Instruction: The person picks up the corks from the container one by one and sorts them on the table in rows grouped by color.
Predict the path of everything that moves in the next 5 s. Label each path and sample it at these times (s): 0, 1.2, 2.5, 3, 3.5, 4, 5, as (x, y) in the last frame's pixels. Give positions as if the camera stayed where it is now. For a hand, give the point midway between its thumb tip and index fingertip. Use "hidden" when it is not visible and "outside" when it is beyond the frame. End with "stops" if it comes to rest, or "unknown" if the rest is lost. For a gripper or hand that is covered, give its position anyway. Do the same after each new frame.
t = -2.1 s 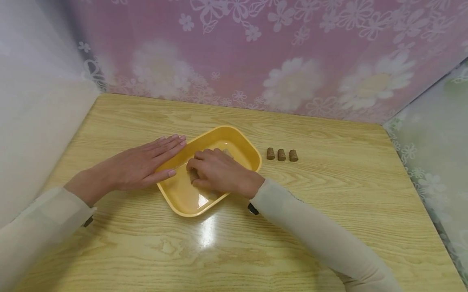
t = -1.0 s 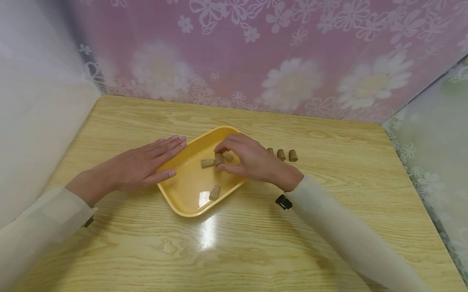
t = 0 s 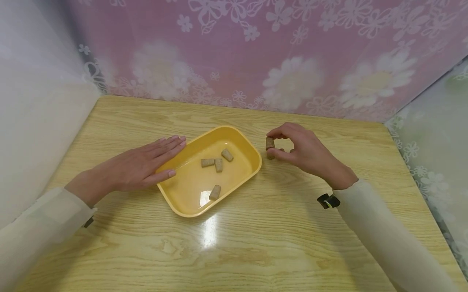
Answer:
dark brown cork: (270, 144) (307, 147) (304, 155) stops
right hand: (273, 146) (310, 147) (307, 155) (307, 155) (308, 155) (307, 146) (257, 152)

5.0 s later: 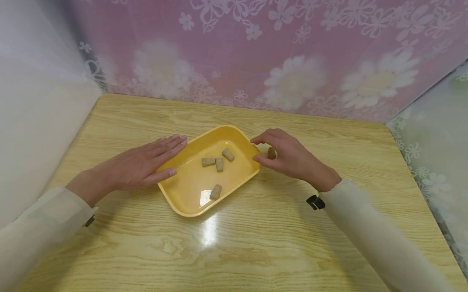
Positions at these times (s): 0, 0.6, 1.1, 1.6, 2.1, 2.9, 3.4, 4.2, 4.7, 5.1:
light tan cork: (216, 192) (216, 192) (216, 192) (215, 191) (216, 189) (222, 170) (233, 159) (253, 156) (267, 155) (273, 157)
right hand: (258, 152) (233, 170) (221, 183) (219, 192) (219, 192) (226, 170) (237, 159) (257, 157) (271, 156) (276, 158)

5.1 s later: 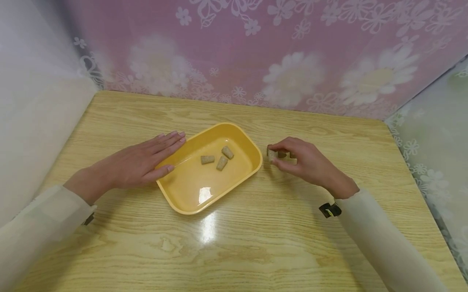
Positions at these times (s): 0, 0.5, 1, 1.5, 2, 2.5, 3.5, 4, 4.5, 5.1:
light tan cork: (272, 155) (272, 163) (271, 168) (271, 168) (271, 168) (271, 171) (271, 171) (271, 171) hidden hidden
right hand: (275, 156) (276, 163) (274, 167) (275, 168) (275, 167) (276, 165) (262, 150) (248, 150) (234, 156) (230, 160)

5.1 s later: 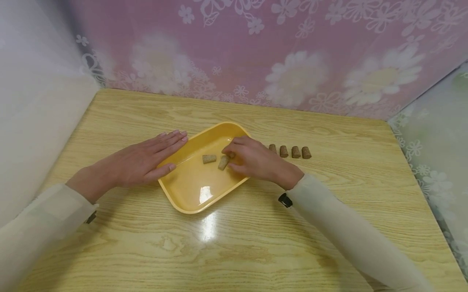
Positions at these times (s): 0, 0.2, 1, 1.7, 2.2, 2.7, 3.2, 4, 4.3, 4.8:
light tan cork: (223, 163) (223, 163) (219, 168) (221, 168) (220, 170) (219, 169) (226, 162) (248, 156) (256, 155) (272, 156)
right hand: (232, 160) (230, 159) (226, 169) (223, 171) (225, 171) (224, 170) (231, 162) (252, 158) (260, 157) (276, 158)

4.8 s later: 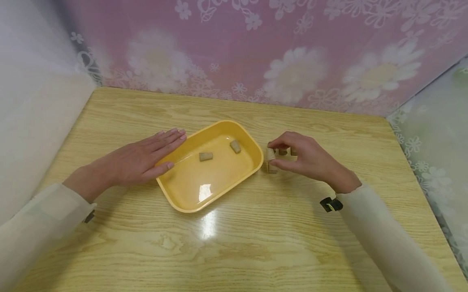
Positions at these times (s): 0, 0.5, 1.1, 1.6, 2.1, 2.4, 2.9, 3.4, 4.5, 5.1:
light tan cork: (271, 154) (280, 157) (285, 164) (285, 166) (284, 166) stops
right hand: (275, 156) (283, 159) (289, 165) (289, 166) (287, 167) (287, 167) (287, 167) (287, 167) (281, 150) (264, 147)

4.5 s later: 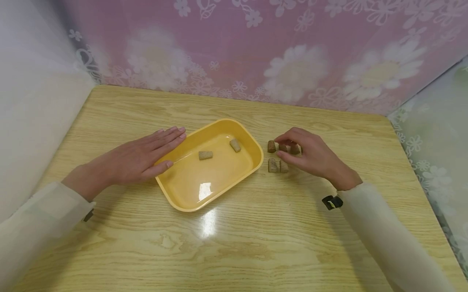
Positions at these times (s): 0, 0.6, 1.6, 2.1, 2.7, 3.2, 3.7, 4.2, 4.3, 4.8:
light tan cork: (205, 155) (205, 155) (205, 155) (205, 155) (205, 155) (204, 159) (208, 162) (212, 163) (211, 163) (214, 158)
right hand: (281, 149) (264, 146) (227, 150) (217, 155) (209, 157) (208, 163) (211, 166) (213, 166) (213, 165) (220, 160)

